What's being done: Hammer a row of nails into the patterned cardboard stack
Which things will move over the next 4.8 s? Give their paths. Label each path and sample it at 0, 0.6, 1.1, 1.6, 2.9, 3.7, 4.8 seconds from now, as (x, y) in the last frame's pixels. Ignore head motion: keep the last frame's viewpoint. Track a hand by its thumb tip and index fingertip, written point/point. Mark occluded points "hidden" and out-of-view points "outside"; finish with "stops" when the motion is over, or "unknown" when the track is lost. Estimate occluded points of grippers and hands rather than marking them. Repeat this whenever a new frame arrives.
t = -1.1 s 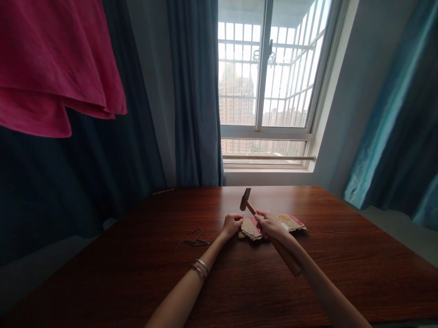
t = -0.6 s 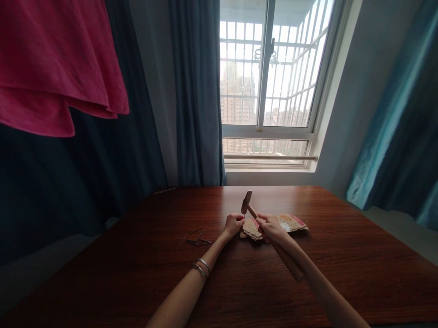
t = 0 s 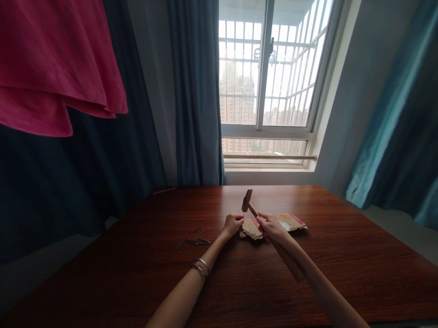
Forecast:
wooden-handled hammer: (268, 231) (268, 233) (268, 232) (267, 231) (270, 232) (275, 239) (270, 245)
right hand: (256, 217)/(253, 219) (257, 220)/(253, 221) (256, 219)/(252, 222) (255, 219)/(251, 221) (260, 218)/(257, 216) (266, 228)/(269, 227) (262, 234)/(263, 231)

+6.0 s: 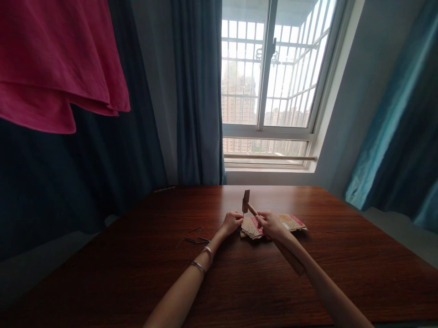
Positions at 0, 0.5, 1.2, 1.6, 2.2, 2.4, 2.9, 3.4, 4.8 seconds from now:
wooden-handled hammer: (268, 230) (266, 230) (266, 232) (266, 230) (265, 231) (264, 234) (265, 233) (278, 235) (325, 270)
left hand: (241, 219)/(243, 223) (242, 219)/(244, 222) (241, 220)/(244, 223) (241, 220)/(244, 223) (241, 220)/(244, 223) (241, 220)/(244, 223) (242, 220)/(244, 223) (242, 220)/(245, 218) (182, 232)/(182, 234)
right hand: (256, 216)/(256, 222) (254, 216)/(253, 223) (254, 218)/(253, 224) (255, 216)/(253, 223) (255, 217)/(253, 223) (253, 219)/(251, 224) (256, 217)/(253, 221) (272, 219)/(269, 220) (319, 269)/(318, 270)

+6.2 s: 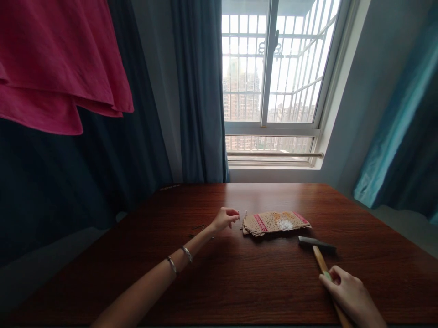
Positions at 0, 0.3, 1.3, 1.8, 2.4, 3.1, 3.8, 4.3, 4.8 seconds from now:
wooden-handled hammer: (329, 279) (330, 281) (330, 281) (330, 281) (334, 280) (286, 237) (271, 229) (269, 231) (270, 232)
right hand: (323, 274)/(333, 287) (323, 274)/(331, 285) (323, 274)/(331, 286) (323, 274)/(330, 286) (326, 272)/(329, 278) (274, 229)/(271, 215) (259, 217)/(255, 217) (257, 220)/(254, 221) (258, 221)/(254, 221)

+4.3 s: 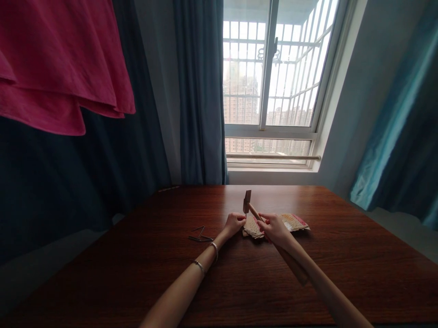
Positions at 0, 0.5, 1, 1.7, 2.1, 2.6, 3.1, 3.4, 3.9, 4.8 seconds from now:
right hand: (258, 221)/(255, 223) (259, 222)/(255, 222) (260, 220)/(256, 217) (259, 222)/(255, 219) (260, 222)/(255, 217) (259, 223)/(255, 219) (261, 221)/(256, 215) (260, 220)/(256, 216) (259, 222)/(255, 219) (264, 220)/(260, 214)

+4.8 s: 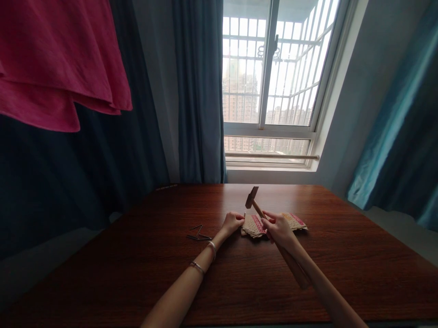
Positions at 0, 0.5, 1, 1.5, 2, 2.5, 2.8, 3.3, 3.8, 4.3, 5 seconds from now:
wooden-handled hammer: (272, 231) (272, 232) (279, 236) (280, 234) (277, 235) (278, 238) stops
thin metal nail: (244, 217) (244, 215) (242, 213) (240, 210) (238, 209) (237, 209) (237, 210) (241, 217) (240, 216) (240, 217) hidden
left hand: (243, 221)/(246, 219) (244, 220)/(246, 219) (244, 216)/(244, 216) (242, 215)/(241, 216) (242, 215)/(240, 214) (241, 214)/(242, 215) (240, 213)/(242, 216) (242, 220)/(243, 224) (241, 219)/(239, 225) (241, 219)/(240, 224) (223, 223)/(223, 225)
right hand: (262, 219)/(258, 213) (262, 220)/(258, 214) (270, 223)/(269, 215) (273, 222)/(273, 215) (269, 223)/(270, 216) (270, 225)/(272, 218) stops

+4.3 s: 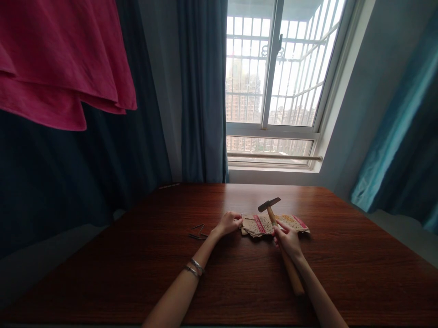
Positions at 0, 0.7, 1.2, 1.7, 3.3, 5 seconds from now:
wooden-handled hammer: (281, 240) (282, 239) (281, 239) (282, 238) (305, 226) (278, 232)
patterned cardboard stack: (275, 225) (275, 225) (275, 225) (276, 225) (269, 225) (259, 225)
left hand: (242, 220)/(242, 224) (225, 223)/(224, 225) (221, 225)/(220, 226) (251, 220)/(251, 222) (241, 213)/(240, 213) unknown
right hand: (274, 225)/(275, 218) (275, 226)/(276, 219) (275, 225)/(276, 219) (276, 225)/(277, 218) (299, 214)/(299, 213) (272, 220)/(273, 212)

